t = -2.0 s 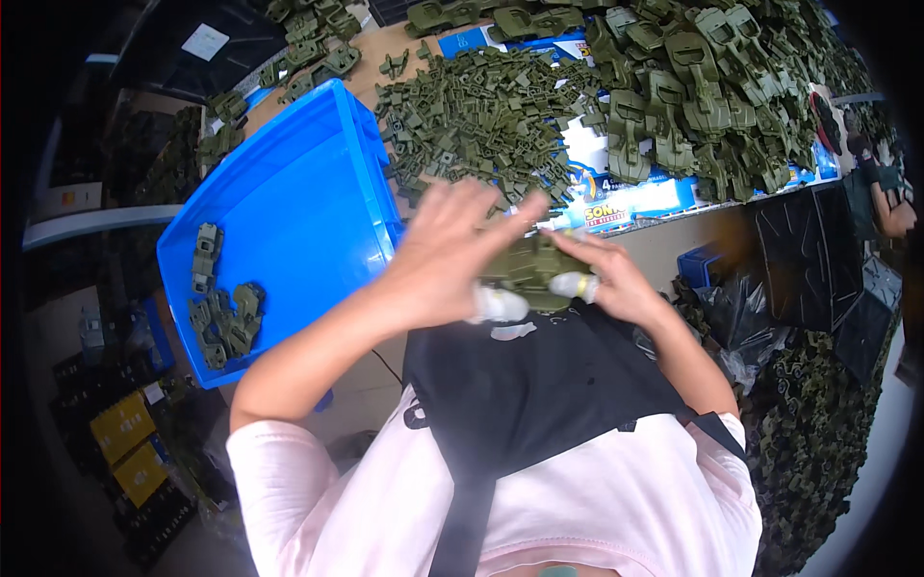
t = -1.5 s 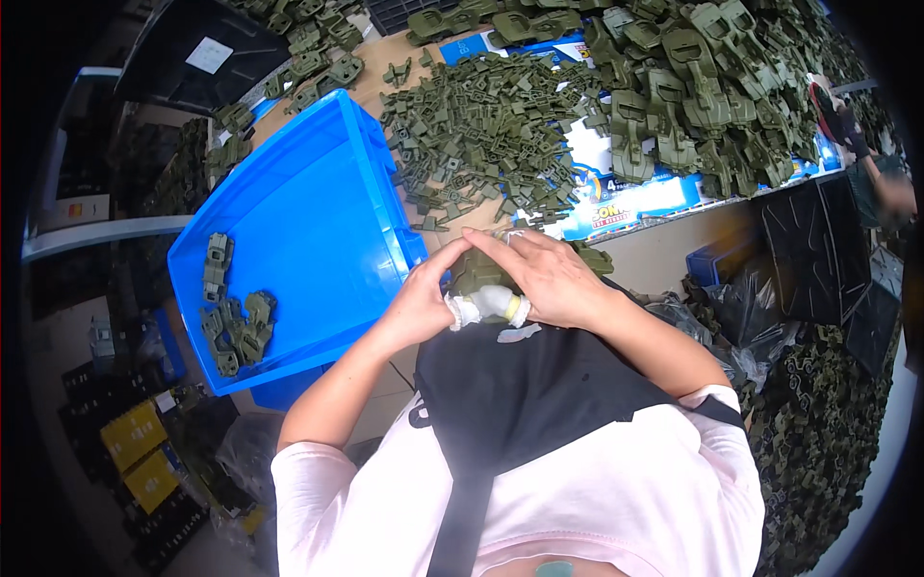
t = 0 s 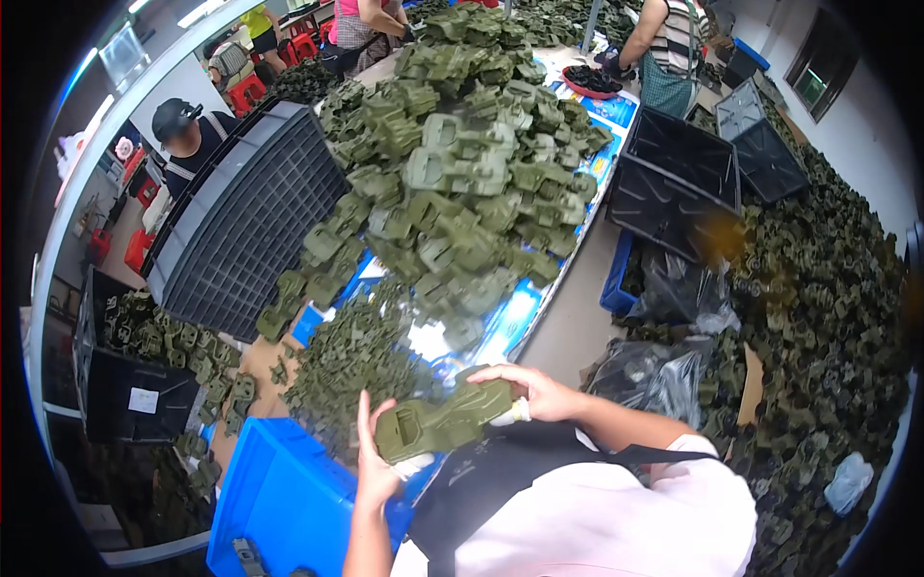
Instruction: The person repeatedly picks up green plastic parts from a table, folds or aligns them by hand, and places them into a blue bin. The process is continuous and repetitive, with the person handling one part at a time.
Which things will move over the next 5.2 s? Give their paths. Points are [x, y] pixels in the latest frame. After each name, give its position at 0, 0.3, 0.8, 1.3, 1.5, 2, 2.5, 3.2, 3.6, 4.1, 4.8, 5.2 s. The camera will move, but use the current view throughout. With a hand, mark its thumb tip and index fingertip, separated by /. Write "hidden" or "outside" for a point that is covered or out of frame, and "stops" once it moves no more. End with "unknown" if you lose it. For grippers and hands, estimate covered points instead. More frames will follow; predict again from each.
green toy vehicle body: [445, 418] [508, 330] [588, 66] hidden hidden hidden hidden hidden hidden hidden hidden hidden
green toy vehicle half shell: outside outside outside outside outside outside [266, 538] [309, 512] [343, 508] [371, 489] stops
green toy vehicle half shell: hidden hidden hidden hidden hidden hidden [277, 525] [337, 382] [326, 366] stops
small green plastic insert: hidden hidden hidden hidden hidden hidden hidden hidden [411, 381] [383, 449] hidden hidden
left hand: [434, 457]/[362, 394] [493, 381]/[419, 327] [388, 331]/[346, 310] [355, 411]/[328, 403] [380, 448]/[354, 433] outside [274, 537]/[249, 543] [345, 514]/[318, 503] [329, 508]/[344, 478] [393, 481]/[370, 452] [401, 482]/[373, 460] [358, 473]/[379, 459]
right hand: [495, 424]/[471, 382] [563, 321]/[532, 285] [600, 83]/[615, 75] [584, 103]/[581, 100] [566, 84]/[562, 79] [459, 315]/[441, 311] [343, 529]/[286, 498] [367, 415]/[367, 376] [414, 389]/[407, 382] [401, 448]/[388, 440] [405, 444]/[381, 443] [395, 335]/[380, 334]

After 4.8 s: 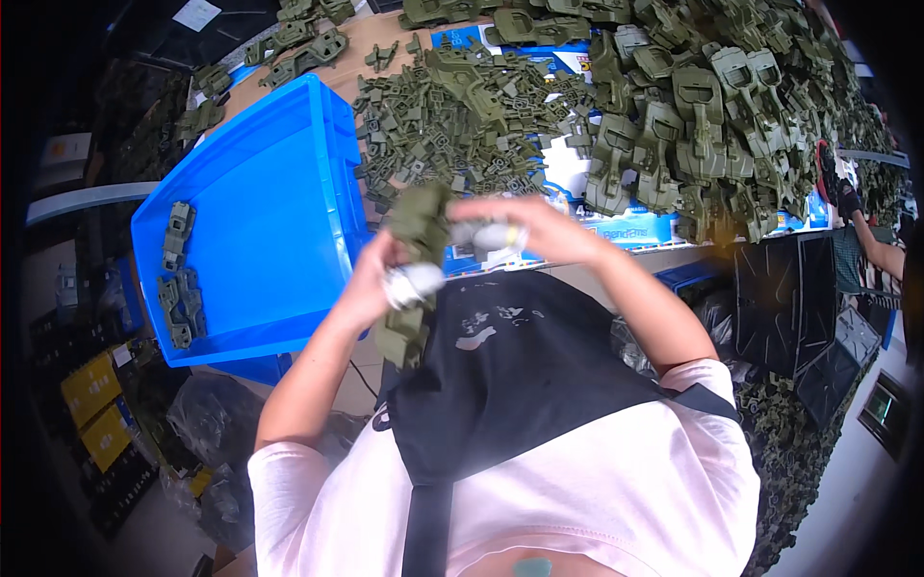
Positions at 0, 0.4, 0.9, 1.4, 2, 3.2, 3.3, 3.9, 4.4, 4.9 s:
green toy vehicle half shell: [411, 267] [405, 270] [445, 283] [439, 289] [373, 220] [474, 275] [479, 279] [465, 262] [481, 295] [555, 341]
green toy vehicle half shell: [465, 87] [465, 87] [465, 87] [465, 87] [434, 139] [492, 294] [492, 295] [474, 278] [463, 300] [478, 284]
small green plastic insert: hidden [543, 115] [479, 301] [468, 303] hidden hidden hidden hidden hidden hidden
left hand: [432, 273]/[419, 222] [397, 225]/[425, 226] [457, 225]/[474, 224] [449, 237]/[466, 230] [394, 195]/[369, 169] [465, 301]/[490, 250] [467, 303]/[494, 251] [435, 295]/[409, 186] [429, 306]/[430, 247] [442, 299]/[423, 170]
right hand: [483, 242]/[458, 217] [554, 130]/[543, 115] [524, 304]/[487, 301] [507, 312]/[477, 310] [481, 202]/[481, 155] [525, 302]/[506, 252] [526, 302]/[510, 249] [544, 284]/[533, 237] [465, 309]/[425, 245] [486, 293]/[514, 176]

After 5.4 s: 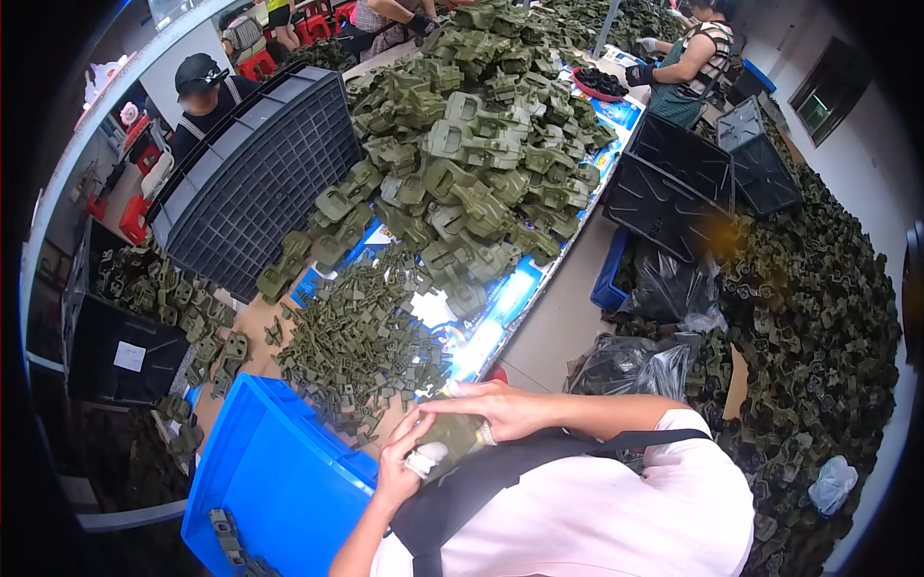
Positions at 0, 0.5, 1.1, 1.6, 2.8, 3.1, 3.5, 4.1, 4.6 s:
green toy vehicle half shell: [455, 430] [444, 378] [589, 100] hidden hidden hidden hidden hidden hidden
green toy vehicle half shell: [459, 437] [457, 387] [588, 99] hidden hidden hidden hidden hidden hidden
green toy vehicle half shell: hidden hidden hidden hidden [258, 571] [304, 532] [317, 463] [334, 470] [364, 469]
green toy vehicle half shell: hidden hidden hidden hidden [259, 569] [295, 524] [338, 425] [353, 318] [353, 318]
small green plastic insert: hidden hidden hidden hidden hidden hidden hidden [426, 396] [449, 453]
left hand: [439, 451]/[431, 410] [423, 434]/[379, 389] [395, 280]/[341, 268] [368, 403]/[338, 393] outside/[251, 576] [293, 536]/[294, 515] [362, 475]/[329, 453] [316, 476]/[335, 450] [345, 465]/[342, 440]
right hand: [468, 440]/[424, 404] [500, 384]/[476, 343] [614, 123]/[619, 108] [575, 91]/[571, 77] [343, 404]/[321, 402] [336, 493]/[279, 498] [392, 450]/[351, 411] [449, 395]/[434, 393] [470, 443]/[450, 443]

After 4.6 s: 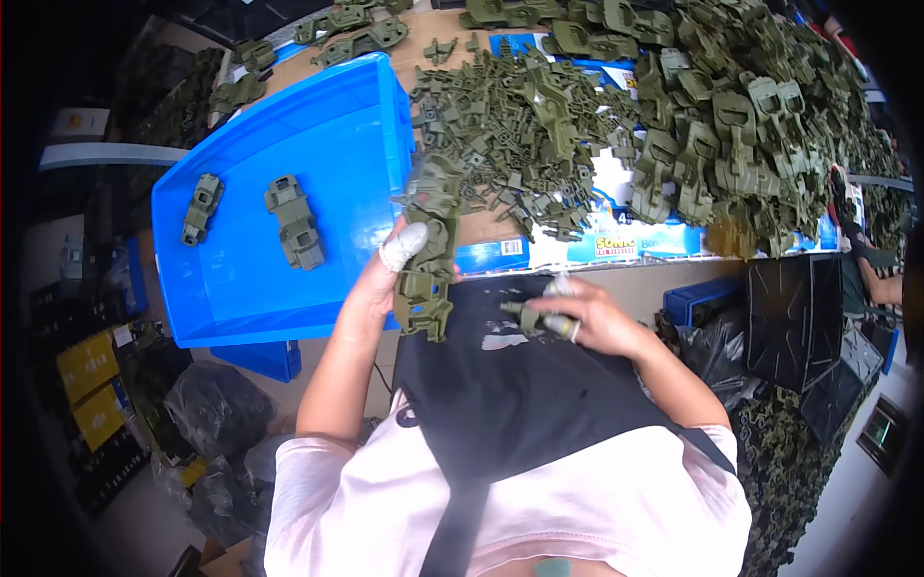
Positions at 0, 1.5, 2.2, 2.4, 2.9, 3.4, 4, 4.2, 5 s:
green toy vehicle half shell: [429, 252] [462, 271] [488, 270] [489, 271] [494, 279] [439, 207] [449, 199] [414, 194] [533, 288]
green toy vehicle half shell: [553, 104] [553, 104] [553, 104] [553, 104] [553, 104] [550, 105] [463, 195] [425, 186] [542, 302]
left hand: [420, 234]/[429, 202] [467, 274]/[472, 232] [489, 222]/[502, 226] [495, 225]/[506, 232] [505, 235]/[507, 230] [442, 190]/[430, 166] [471, 198]/[429, 161] [423, 189]/[399, 154] [516, 311]/[557, 256]
right hand: [551, 324]/[536, 306] [560, 237]/[554, 222] [540, 310]/[525, 293] [552, 320]/[521, 305] [544, 321]/[516, 312] [552, 149]/[576, 112] [500, 274]/[503, 202] [522, 235]/[522, 186] [563, 311]/[555, 271]

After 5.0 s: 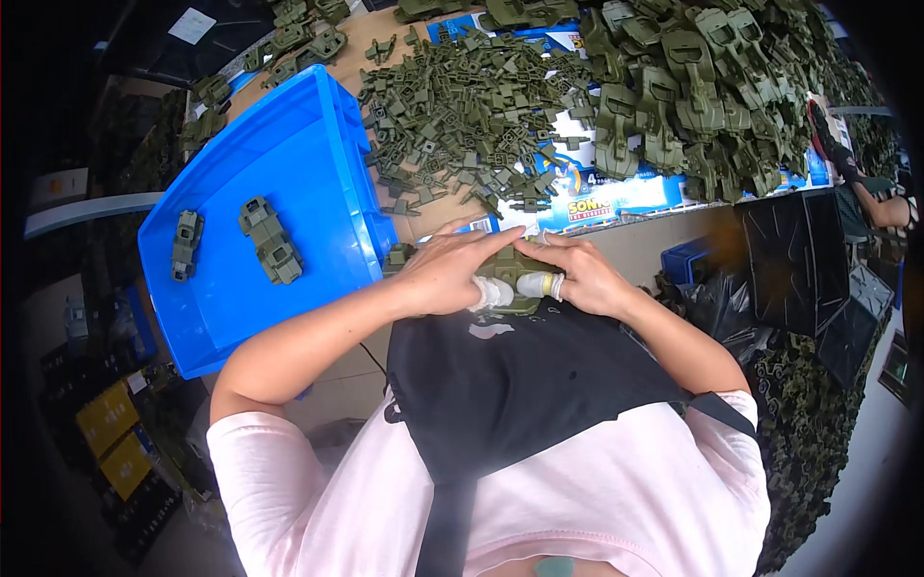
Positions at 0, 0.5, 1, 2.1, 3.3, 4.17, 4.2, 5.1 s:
green toy vehicle half shell: [498, 263] [482, 243] [481, 256] [643, 208] hidden hidden hidden hidden
green toy vehicle half shell: [505, 274] [483, 262] [485, 267] [650, 227] hidden hidden hidden hidden
green toy vehicle half shell: [269, 241] [269, 241] [269, 241] [269, 241] [269, 241] [316, 198] [324, 180] [318, 225]
green toy vehicle half shell: [276, 238] [276, 238] [276, 238] [276, 238] [276, 238] [319, 190] [332, 173] [483, 131]
left hand: [484, 288]/[518, 226] [440, 286]/[427, 207] [461, 287]/[467, 224] [580, 237]/[570, 118] [458, 154]/[400, 121] [272, 186]/[315, 162] [285, 181]/[327, 151] [308, 257]/[328, 200]
right hand: [533, 281]/[519, 241] [557, 263]/[549, 210] [509, 261]/[446, 207] [668, 278]/[698, 225] [810, 142]/[811, 132] [379, 184]/[368, 131] [382, 175]/[389, 120] [470, 191]/[505, 131]

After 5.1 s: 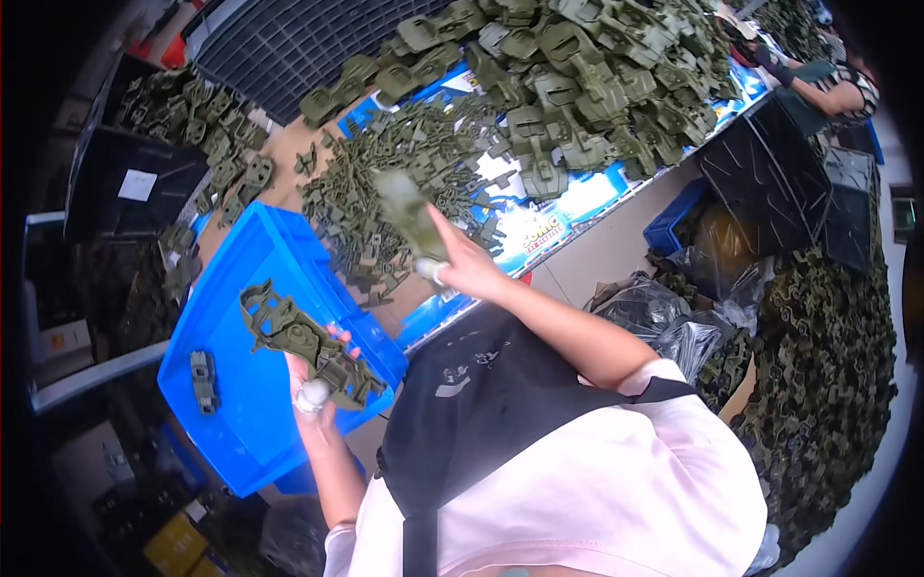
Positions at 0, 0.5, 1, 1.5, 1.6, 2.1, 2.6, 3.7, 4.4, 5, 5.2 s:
green toy vehicle half shell: [309, 343] [389, 307] [417, 304] [425, 300] [425, 303] [419, 271] [388, 268] [429, 291] [451, 332] [463, 328] [450, 327]
green toy vehicle half shell: [410, 216] [378, 231] [352, 244] stops
small green plastic insert: hidden hidden [452, 256] [457, 254] [455, 259] [440, 232] hidden hidden hidden hidden hidden
small green plastic insert: hidden hidden hidden hidden hidden hidden hidden hidden [502, 341] [488, 342] [477, 342]
left hand: [307, 375]/[309, 320] [354, 297]/[386, 282] [432, 290]/[420, 256] [462, 308]/[445, 256] [462, 314]/[447, 262] [443, 277]/[430, 226] [362, 244]/[390, 240] [402, 260]/[432, 263] [433, 281]/[462, 280] [460, 277]/[477, 268] [441, 280]/[459, 268]
right hand: [424, 269]/[433, 202] [501, 182]/[495, 176] [492, 260]/[462, 248] [503, 258]/[468, 247] [496, 258]/[467, 250] [481, 219]/[450, 216] [504, 202]/[490, 187] [514, 314]/[495, 303] [539, 345]/[519, 338] [515, 342]/[497, 341] [503, 341]/[487, 339]

